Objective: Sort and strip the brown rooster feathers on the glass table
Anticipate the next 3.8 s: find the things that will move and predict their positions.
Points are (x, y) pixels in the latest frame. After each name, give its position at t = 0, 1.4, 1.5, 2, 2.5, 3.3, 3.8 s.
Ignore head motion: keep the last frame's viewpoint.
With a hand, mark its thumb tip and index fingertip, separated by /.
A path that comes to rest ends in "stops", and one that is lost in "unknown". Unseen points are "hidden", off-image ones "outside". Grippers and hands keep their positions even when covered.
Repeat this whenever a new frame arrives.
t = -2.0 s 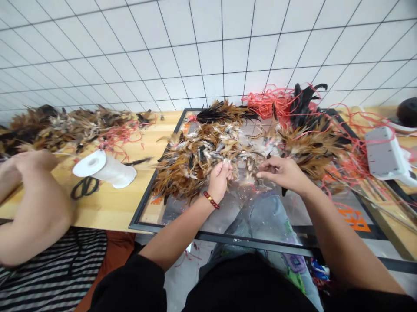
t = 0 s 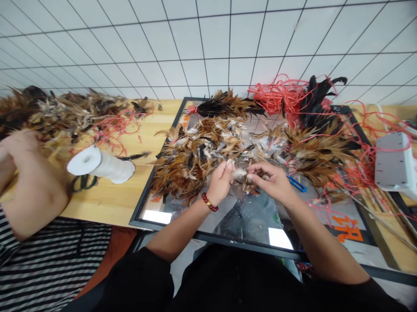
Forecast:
small bunch of brown feathers: (231, 168) (237, 176) (236, 175) (229, 171) (229, 173) (231, 177) (246, 174)
slender brown feather: hidden hidden (259, 156) (249, 162) (236, 178) hidden hidden
left hand: (233, 163)/(234, 172) (245, 174)/(239, 182) (243, 172)/(237, 180) (235, 165)/(231, 172) (234, 163)/(232, 174) (233, 169)/(229, 174) (247, 163)/(243, 166)
right hand: (247, 175)/(246, 170) (267, 157)/(265, 156) (262, 156)/(261, 156) (259, 160)/(259, 160) (240, 176)/(241, 176) (290, 183)/(290, 183) (289, 180)/(282, 169)

